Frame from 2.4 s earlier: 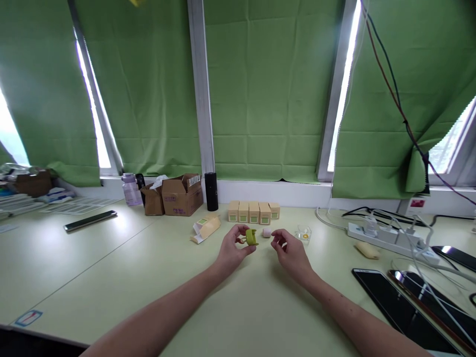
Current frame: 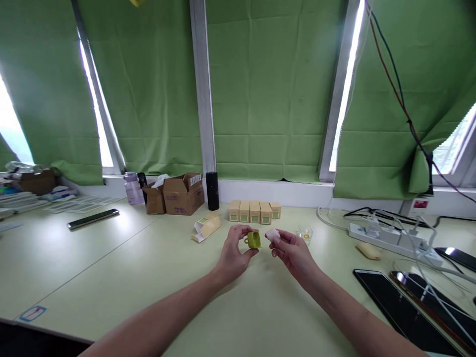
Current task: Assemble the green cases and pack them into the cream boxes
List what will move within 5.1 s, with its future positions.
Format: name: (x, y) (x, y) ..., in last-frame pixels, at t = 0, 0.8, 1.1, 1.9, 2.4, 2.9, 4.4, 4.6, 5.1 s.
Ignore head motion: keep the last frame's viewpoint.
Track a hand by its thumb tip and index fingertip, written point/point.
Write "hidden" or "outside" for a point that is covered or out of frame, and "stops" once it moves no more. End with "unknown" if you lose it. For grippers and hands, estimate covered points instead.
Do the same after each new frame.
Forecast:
small white insert: (272, 235) (266, 243) (267, 244) (268, 245) (269, 244) (268, 245) (263, 242) stops
left hand: (254, 250)/(254, 232) (258, 254)/(260, 236) (259, 255)/(261, 236) (261, 257)/(262, 238) (261, 257)/(262, 238) (262, 258)/(261, 239) (258, 241)/(264, 235) (258, 242)/(266, 250) (262, 242)/(269, 233)
right hand: (272, 237)/(270, 234) (263, 241)/(259, 244) (263, 241)/(259, 245) (265, 242)/(261, 249) (266, 242)/(263, 248) (265, 242)/(261, 245) (269, 242)/(269, 243) (266, 254)/(261, 240) (269, 250)/(260, 238)

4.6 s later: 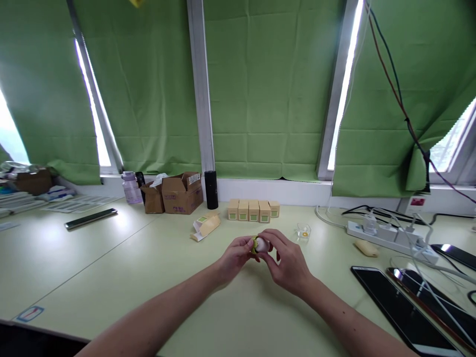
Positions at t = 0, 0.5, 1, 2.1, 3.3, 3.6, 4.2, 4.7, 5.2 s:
green case lid with loop: (255, 245) (256, 238) (254, 236) (253, 240) (253, 239) (251, 237) (258, 236) (263, 240) (257, 234)
small white insert: (261, 244) (261, 243) (257, 241) (257, 242) (255, 241) (253, 239) (264, 233) (263, 237) (262, 241)
left hand: (256, 240)/(264, 248) (260, 240)/(267, 231) (260, 239)/(264, 228) (263, 243)/(261, 226) (263, 240)/(264, 233) (261, 238)/(262, 230) (248, 232)/(250, 223) (255, 248)/(265, 231) (258, 240)/(258, 231)
right hand: (264, 252)/(259, 237) (267, 248)/(258, 236) (265, 248)/(254, 235) (264, 248)/(254, 234) (261, 248)/(254, 236) (260, 250)/(253, 234) (263, 237)/(264, 232) (270, 230)/(264, 241) (274, 230)/(265, 246)

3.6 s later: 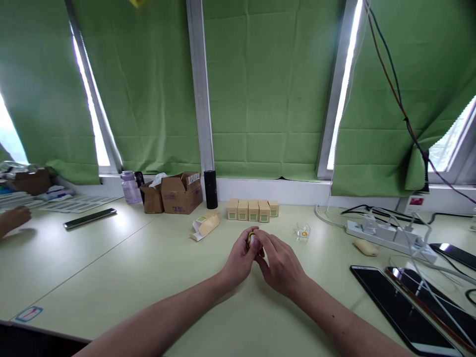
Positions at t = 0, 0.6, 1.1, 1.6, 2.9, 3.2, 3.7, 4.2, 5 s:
green case lid with loop: (250, 237) (258, 235) (262, 240) (256, 234) (248, 227) (247, 226) (246, 223) (249, 227) (254, 232)
small white insert: (252, 239) (263, 232) (263, 237) (262, 241) (252, 232) (251, 232) (249, 229) (252, 233) (257, 239)
clear case base with yellow piece: (302, 232) (302, 232) (302, 232) (302, 232) (300, 231) (289, 222) (267, 235) (259, 243) (259, 244)
left hand: (260, 238)/(261, 229) (247, 232)/(249, 222) (254, 248)/(265, 231) (257, 239)/(258, 231) (249, 227)/(253, 231) (248, 226)/(252, 230) (245, 224)/(249, 227) (249, 227)/(251, 227) (253, 233)/(255, 230)
right hand: (259, 249)/(252, 233) (262, 237)/(263, 232) (270, 230)/(263, 240) (273, 230)/(264, 246) (300, 233)/(300, 234) (290, 219)/(295, 220) (272, 231)/(274, 224) (263, 241)/(267, 231) (260, 243)/(266, 232)

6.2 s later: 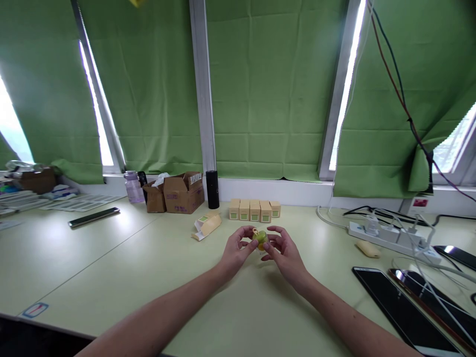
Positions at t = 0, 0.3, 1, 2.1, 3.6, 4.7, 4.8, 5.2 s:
green case lid with loop: (260, 237) (263, 235) (273, 232) (259, 238) (259, 247) stops
clear case base with yellow piece: (262, 245) (263, 243) (274, 240) (262, 243) (259, 255) stops
cream folding box: (207, 227) (207, 227) (207, 227) (207, 227) (212, 222) (280, 224) (283, 224) (276, 234)
left hand: (259, 240)/(257, 231) (263, 244)/(259, 232) (254, 236)/(255, 231) (260, 249)/(259, 231) (218, 224)/(211, 208) (263, 238)/(269, 229) (266, 242)/(272, 230) (254, 238)/(264, 217)
right hand: (263, 241)/(268, 230) (267, 238)/(267, 228) (281, 229)/(273, 231) (279, 231)/(281, 226) (278, 233)/(279, 229) (268, 236)/(272, 228) (272, 234)/(276, 227) (280, 240)/(281, 221)

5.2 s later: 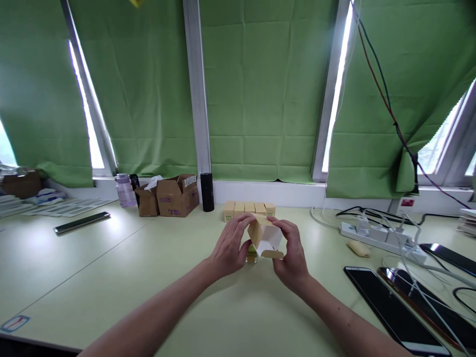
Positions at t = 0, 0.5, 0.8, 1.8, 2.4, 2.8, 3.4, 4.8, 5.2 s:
cream folding box: (266, 237) (258, 242) (253, 233) stops
left hand: (247, 241)/(256, 220) (245, 242)/(250, 227) (252, 242)/(248, 225) (246, 230)/(241, 218) (252, 243)/(252, 228) (251, 240)/(252, 227) (253, 242)/(254, 230) (258, 253)/(255, 224) (254, 246)/(252, 226)
right hand: (272, 243)/(273, 224) (271, 252)/(264, 227) (268, 250)/(271, 224) (270, 244)/(258, 230) stops

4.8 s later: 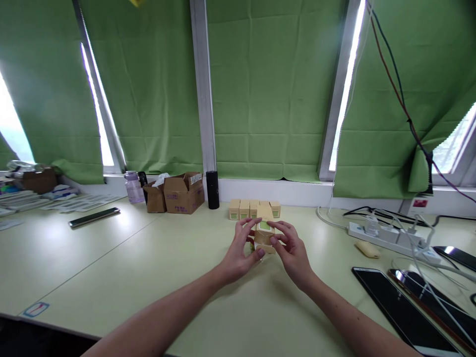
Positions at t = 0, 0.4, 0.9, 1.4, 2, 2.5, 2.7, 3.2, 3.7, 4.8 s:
green case lid with loop: (258, 247) (258, 247) (258, 247) (258, 247) (258, 247) (258, 247) (258, 247) (258, 247) (261, 245) (275, 236)
clear case base with yellow piece: (257, 255) (257, 255) (257, 255) (257, 255) (257, 255) (257, 255) (257, 255) (257, 255) (260, 254) (274, 243)
cream folding box: (264, 231) (262, 230) (262, 226) (261, 226) (261, 226) (260, 219) (259, 216) (247, 217) (245, 223) (255, 242)
left hand: (265, 249)/(261, 221) (261, 242)/(259, 223) (259, 238)/(257, 224) (259, 238)/(256, 225) (258, 234)/(256, 227) (255, 237)/(254, 218) (253, 234)/(251, 216) (248, 226)/(240, 215) (243, 231)/(239, 219) (251, 234)/(253, 226)
right hand: (273, 236)/(269, 224) (274, 238)/(266, 226) (272, 241)/(265, 227) (268, 244)/(264, 228) (270, 239)/(264, 228) (266, 245)/(261, 229) (264, 253)/(258, 231) (265, 252)/(260, 233) (270, 253)/(262, 236) (278, 243)/(275, 230)

